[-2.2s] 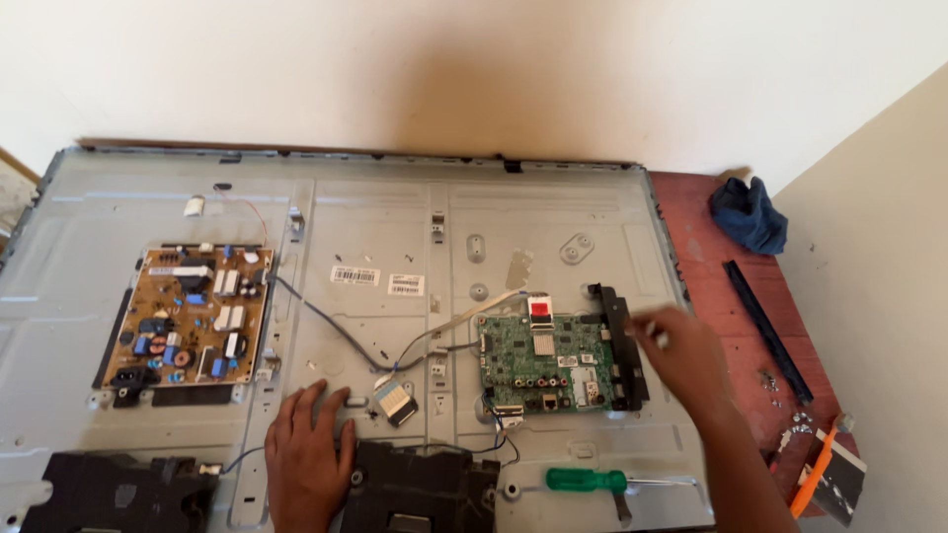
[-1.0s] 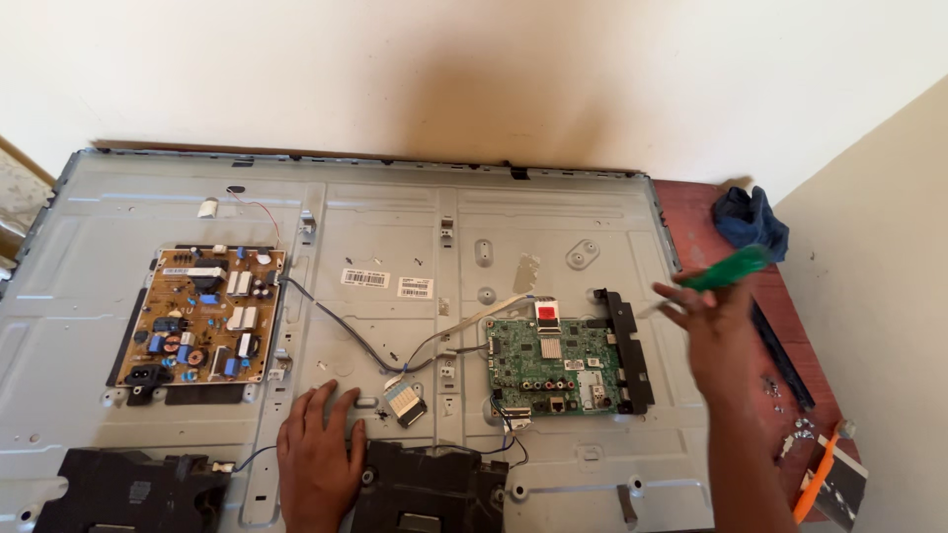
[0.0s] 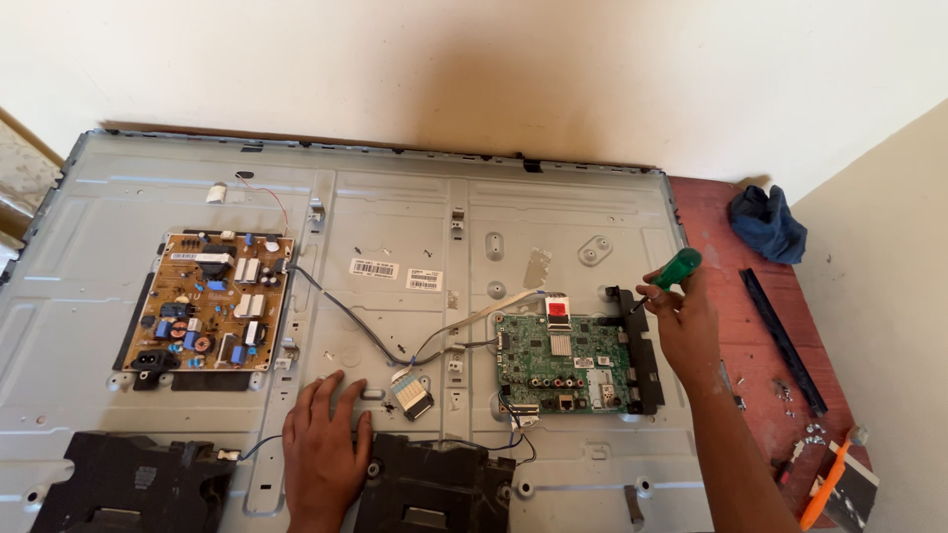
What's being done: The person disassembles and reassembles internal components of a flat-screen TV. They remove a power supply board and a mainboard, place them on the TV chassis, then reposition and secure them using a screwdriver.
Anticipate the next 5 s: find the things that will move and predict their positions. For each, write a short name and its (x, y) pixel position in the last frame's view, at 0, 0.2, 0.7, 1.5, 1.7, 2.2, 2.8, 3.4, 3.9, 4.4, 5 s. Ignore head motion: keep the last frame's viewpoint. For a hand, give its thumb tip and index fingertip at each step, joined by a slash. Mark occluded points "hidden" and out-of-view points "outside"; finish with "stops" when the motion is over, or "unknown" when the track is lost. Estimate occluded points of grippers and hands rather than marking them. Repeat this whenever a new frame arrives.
green-handled screwdriver: (667, 277) (666, 276) (667, 272) (685, 262) (677, 272) (681, 277) (673, 275) (671, 277) (668, 273) (673, 284) (670, 283)
right hand: (652, 284)/(665, 276) (653, 284)/(664, 275) (649, 283)/(667, 269) (664, 268)/(715, 231) (690, 249)/(711, 229) (695, 250)/(708, 233) (690, 254)/(697, 232) (683, 261)/(695, 234) (686, 258)/(699, 226) (694, 256)/(699, 240) (692, 262)/(697, 240)

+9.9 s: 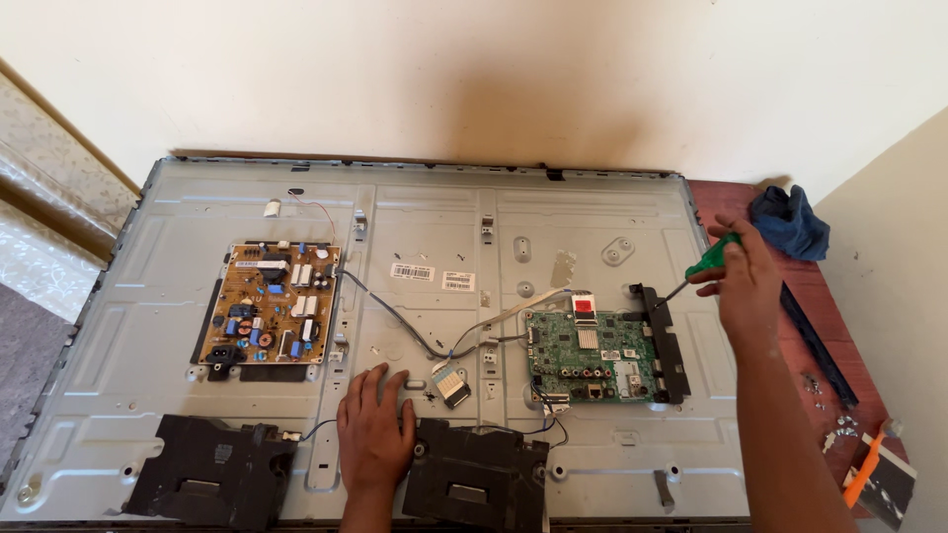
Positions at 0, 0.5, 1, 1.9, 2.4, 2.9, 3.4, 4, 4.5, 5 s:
green-handled screwdriver: (702, 266) (700, 270) (695, 269) (699, 271) (697, 271) (726, 281) (894, 430) (854, 421) (857, 413) (789, 411)
right hand: (728, 242)/(718, 221) (724, 245)/(717, 234) (719, 246)/(719, 227) (728, 250)/(732, 237) (718, 250)/(727, 230) (750, 264)/(768, 248) (865, 421)/(885, 430) (840, 409)/(850, 411) (838, 399)/(857, 412) (748, 403)/(752, 390)

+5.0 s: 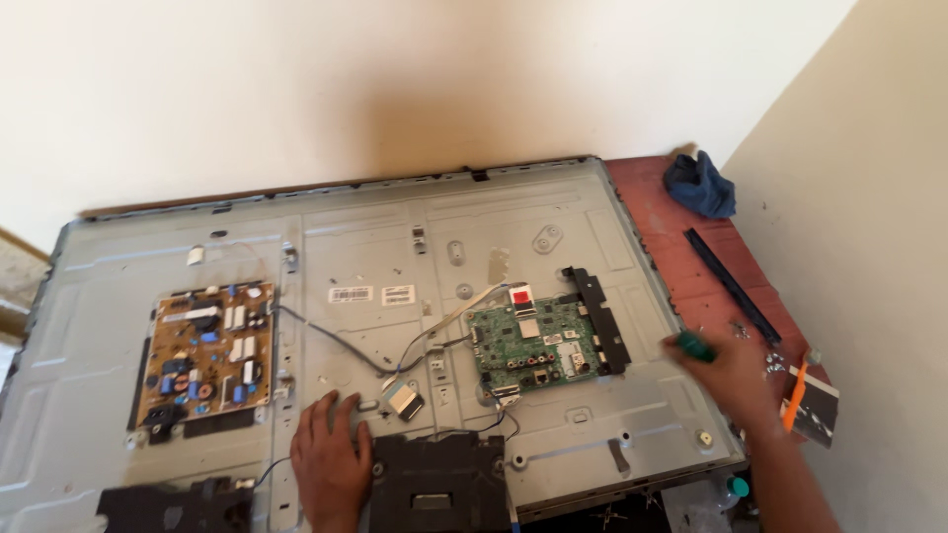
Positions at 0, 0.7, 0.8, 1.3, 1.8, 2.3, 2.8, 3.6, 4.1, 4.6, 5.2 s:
green-handled screwdriver: (705, 352) (618, 377) (617, 377) (630, 367) (621, 373) (613, 377) (621, 377) (614, 372) (616, 372) (621, 379) (696, 343)
right hand: (670, 354)/(673, 341) (603, 378)/(601, 369) (602, 378)/(600, 368) (605, 372)/(604, 359) (607, 374)/(601, 361) (603, 379)/(597, 366) (605, 381)/(597, 365) (600, 375)/(597, 364) (600, 375)/(596, 365) (597, 380)/(590, 362) (692, 328)/(705, 312)

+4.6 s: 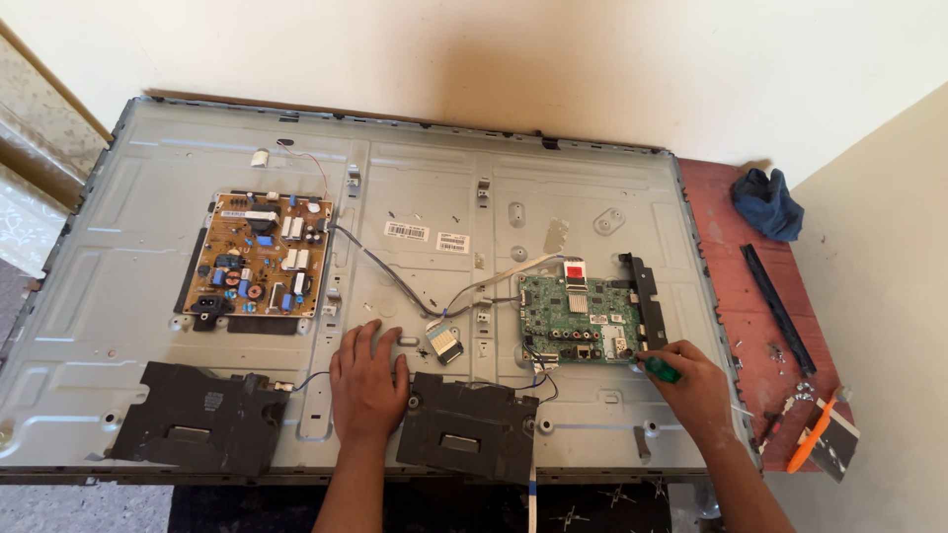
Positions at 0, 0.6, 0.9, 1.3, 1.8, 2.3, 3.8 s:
green-handled screwdriver: (671, 375) (779, 354) (707, 344) (694, 338) (688, 338) (691, 330) (711, 343)
left hand: (402, 357)/(395, 329) (403, 358)/(396, 330) (402, 360)/(395, 331) (402, 358)/(397, 330) (403, 357)/(396, 329) (403, 357)/(396, 329) (600, 411)/(621, 372)
right hand: (645, 370)/(643, 351) (780, 338)/(797, 326) (713, 334)/(738, 320) (693, 329)/(714, 316) (686, 327)/(709, 314) (696, 322)/(710, 308) (705, 344)/(748, 316)

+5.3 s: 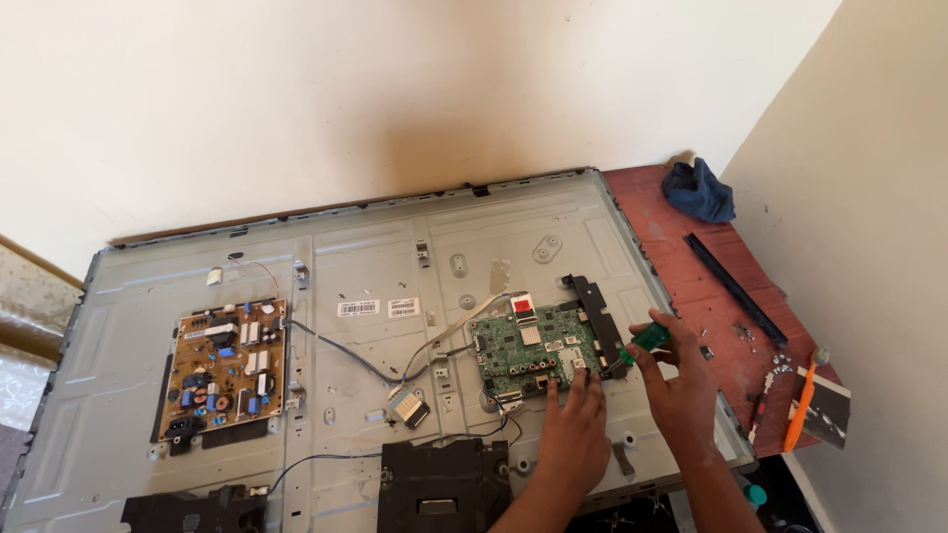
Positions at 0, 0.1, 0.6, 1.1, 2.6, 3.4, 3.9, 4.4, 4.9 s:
right hand: (632, 349)/(655, 313) (627, 348)/(653, 313) (644, 329)/(647, 300) (660, 336)/(649, 307) (649, 326)/(649, 297) (640, 338)/(666, 312) (631, 336)/(643, 304) (638, 334)/(643, 304) (629, 337)/(650, 309)

